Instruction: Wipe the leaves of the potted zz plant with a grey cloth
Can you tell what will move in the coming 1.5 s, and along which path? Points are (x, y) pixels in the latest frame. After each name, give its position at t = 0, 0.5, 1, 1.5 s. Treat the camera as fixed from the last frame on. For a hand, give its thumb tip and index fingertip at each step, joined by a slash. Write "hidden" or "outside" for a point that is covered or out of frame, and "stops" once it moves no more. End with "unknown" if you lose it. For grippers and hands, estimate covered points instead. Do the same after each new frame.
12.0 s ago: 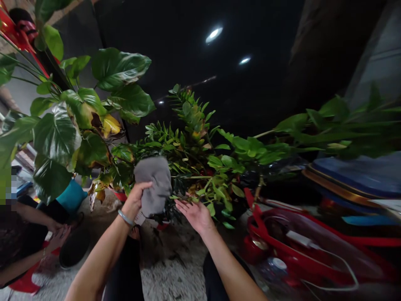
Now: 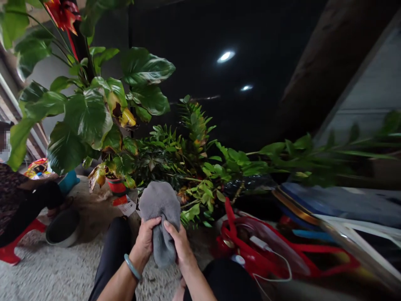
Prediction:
grey cloth: (161, 217) (161, 215) (185, 170) (176, 172)
left hand: (160, 218)/(156, 212) (158, 211)/(160, 209) (136, 205)/(132, 199) (142, 196)/(140, 192)
right hand: (164, 221)/(163, 215) (162, 217)/(164, 212) (183, 173)/(186, 171) (174, 173)/(178, 171)

